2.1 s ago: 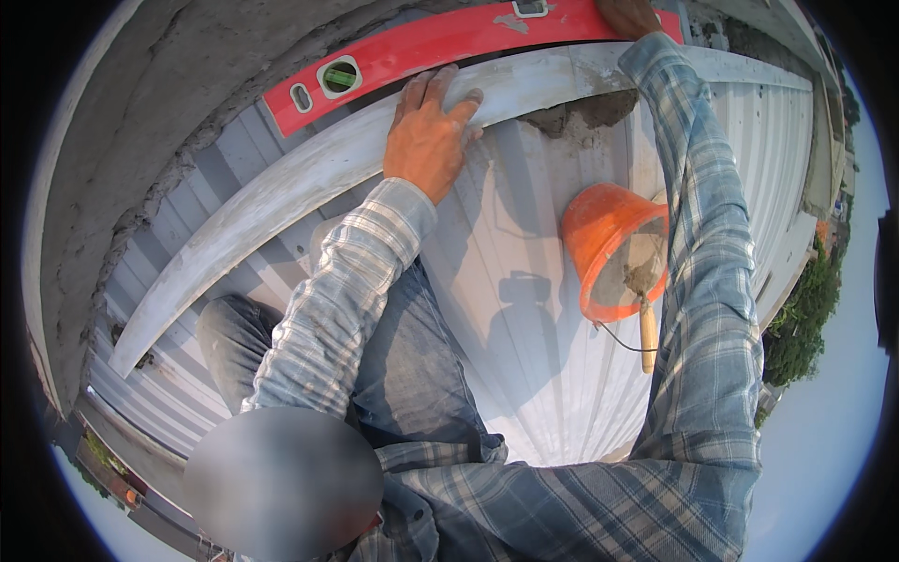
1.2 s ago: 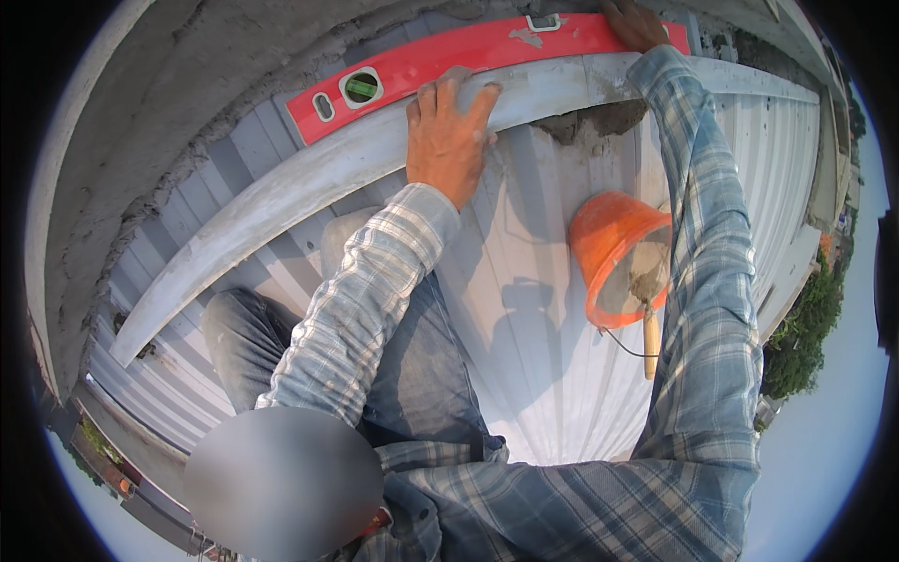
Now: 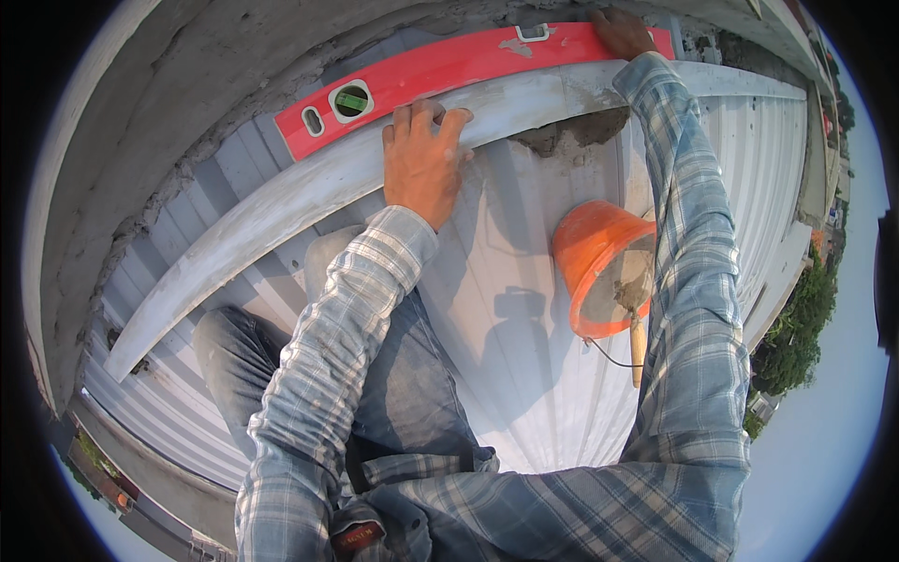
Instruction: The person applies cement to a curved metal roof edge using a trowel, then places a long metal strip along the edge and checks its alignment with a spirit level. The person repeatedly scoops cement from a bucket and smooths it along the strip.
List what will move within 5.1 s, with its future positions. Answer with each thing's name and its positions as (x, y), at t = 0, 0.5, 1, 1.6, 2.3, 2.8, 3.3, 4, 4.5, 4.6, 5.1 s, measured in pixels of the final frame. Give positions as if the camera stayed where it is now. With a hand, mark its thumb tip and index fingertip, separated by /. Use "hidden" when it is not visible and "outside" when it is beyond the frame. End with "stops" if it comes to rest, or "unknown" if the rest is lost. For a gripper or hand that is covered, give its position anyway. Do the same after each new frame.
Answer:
long metal strip: (326, 183) (332, 178) (324, 181) (340, 174) (340, 174) (353, 167) (323, 181) stops
left hand: (464, 155)/(466, 116) (462, 155)/(463, 121) (461, 159)/(458, 132) (205, 233)/(188, 247) (151, 344)/(173, 357) (151, 336)/(166, 334) (152, 330)/(162, 323) (153, 330)/(162, 323) (139, 353)/(141, 350) (141, 352)/(141, 349) (137, 343)/(138, 340)

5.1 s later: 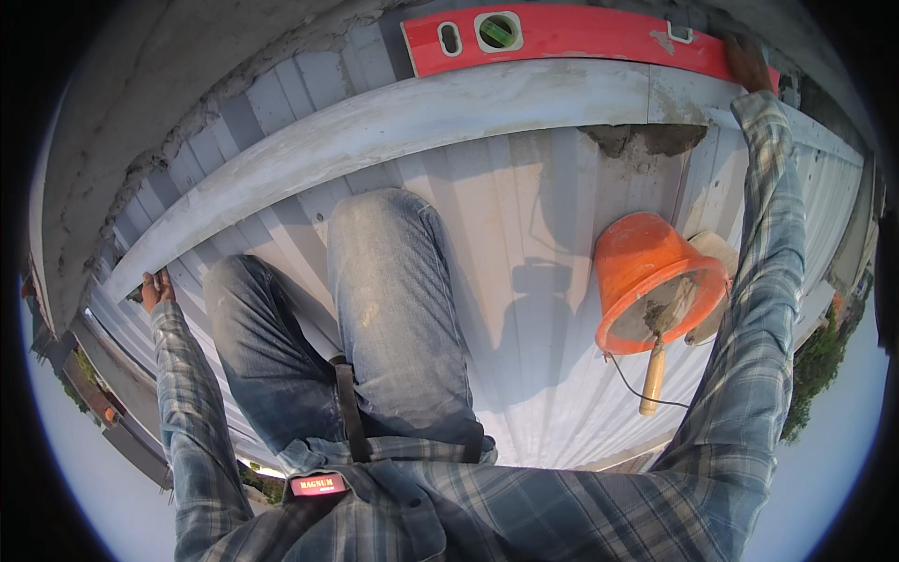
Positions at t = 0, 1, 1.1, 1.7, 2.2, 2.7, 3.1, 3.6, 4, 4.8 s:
left hand: (146, 275)/(147, 271) (149, 278)/(149, 277) (147, 280)/(148, 278) (147, 282)/(148, 278) (148, 283)/(148, 280) (150, 258)/(153, 258) (529, 143)/(519, 148) (535, 124)/(518, 118) (535, 124)/(518, 118) (534, 124)/(525, 128)

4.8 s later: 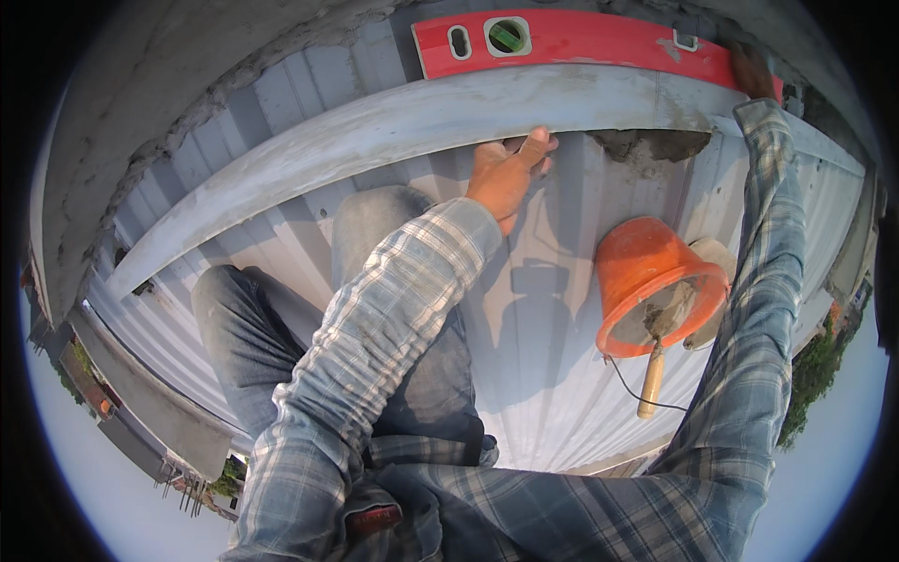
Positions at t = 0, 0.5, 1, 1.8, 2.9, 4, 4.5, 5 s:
red spirit level: hidden (590, 36) (607, 42) (650, 60) (532, 134) (351, 433) (288, 339) (292, 302)
long metal strip: (358, 136) (361, 136) (359, 124) (359, 124) (273, 112) (398, 119) stops
left hand: (545, 127)/(534, 130) (533, 134)/(520, 139) (492, 142)/(497, 140) (164, 273)/(174, 269) (138, 260)/(155, 265) (199, 418)/(143, 376) (238, 352)/(213, 293) (239, 377)/(225, 349)

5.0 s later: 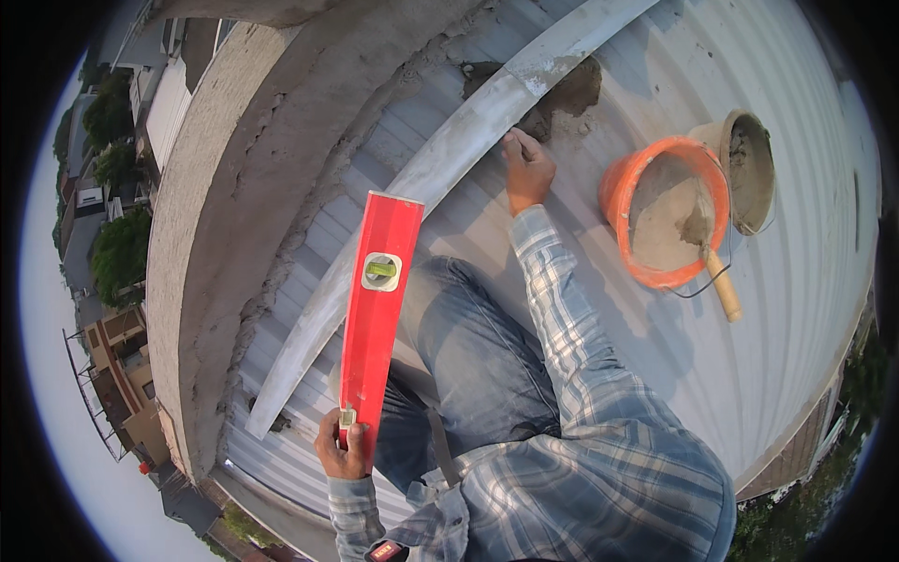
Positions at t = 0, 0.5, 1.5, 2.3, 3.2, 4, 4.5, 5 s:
red spirit level: (371, 337) (395, 308) (430, 369) stops
long metal strip: (400, 197) (400, 197) (382, 226) (377, 232) (347, 265) (351, 236) (354, 218) (352, 208)
trowel with wooden handle: (707, 250) (707, 250) (707, 250) (707, 250) (707, 250) (702, 239) (683, 233) (745, 262)
left hand: (358, 421)/(347, 412) (368, 397)/(355, 389) (354, 316)/(306, 278) (352, 311)/(317, 272) (411, 233)/(381, 175) (396, 223)/(368, 174) (381, 220)/(349, 166) (373, 219)/(342, 166)
right hand: (509, 135)/(510, 130) (506, 133)/(509, 131) (478, 146)/(476, 155) (477, 146)/(472, 150) (753, 256)/(753, 254) (718, 259)/(730, 247) (695, 255)/(703, 238) (749, 296)/(744, 280)

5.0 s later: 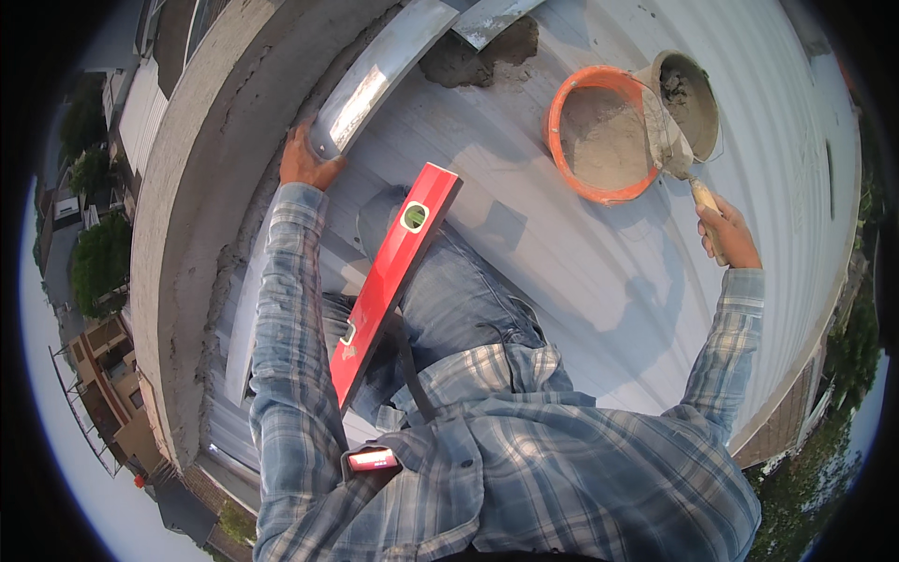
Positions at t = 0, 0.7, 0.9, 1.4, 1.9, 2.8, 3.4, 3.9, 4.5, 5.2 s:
long metal strip: (317, 152) (273, 205) (270, 213) (268, 210) (284, 206) (306, 201) (313, 197) (324, 212) (324, 212) (295, 214)
trowel with wooden handle: (687, 171) (524, 97) (482, 77) (474, 89) (548, 116) (612, 145) (590, 179) (565, 239) (565, 227) (595, 115)
left hand: (336, 162)/(310, 119) (335, 157)/(310, 117) (341, 153)/(315, 113) (337, 153)/(313, 113) (351, 163)/(328, 123) (369, 175)/(342, 133) (383, 151)/(353, 119) (436, 132)/(407, 103) (391, 152)/(364, 134) (374, 165)/(349, 125)
right hand: (698, 204)/(693, 195) (542, 134)/(540, 129) (496, 118)/(505, 86) (481, 122)/(490, 101) (548, 169)/(556, 147) (579, 201)/(618, 168) (558, 226)/(590, 205) (533, 273)/(560, 256) (564, 243)/(549, 247) (532, 118)/(532, 110)

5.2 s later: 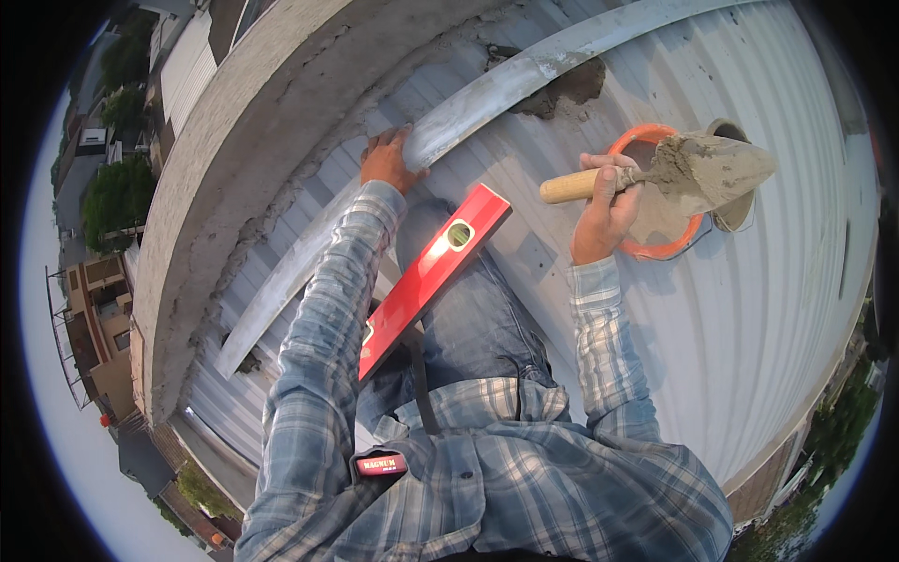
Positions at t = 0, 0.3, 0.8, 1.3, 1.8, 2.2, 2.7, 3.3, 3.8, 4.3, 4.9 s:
long metal strip: (344, 205) (351, 192) (358, 171) (390, 145) (394, 144) (396, 143) (394, 144) (389, 148) (387, 149) (402, 137) (404, 136)
trowel with wooden handle: (653, 176) (607, 100) (602, 125) (581, 131) (583, 130) (580, 128) (582, 113) (573, 95) (574, 86) (629, 98) (613, 88)
left hand: (422, 172)/(406, 126) (426, 174)/(410, 128) (432, 171)/(411, 123) (449, 158)/(423, 112) (447, 159)/(419, 114) (446, 159)/(420, 113) (445, 160)/(418, 113) (444, 159)/(418, 113) (444, 160)/(417, 113) (501, 117)/(483, 77) (498, 115)/(483, 77)
right hand: (596, 166)/(595, 157) (549, 85)/(564, 75) (549, 106)/(568, 93) (528, 110)/(546, 98) (531, 109)/(548, 97) (528, 108)/(546, 96) (533, 99)/(548, 88) (526, 83)/(542, 70) (526, 78)/(538, 67) (575, 79)/(586, 73) (554, 78)/(565, 68)

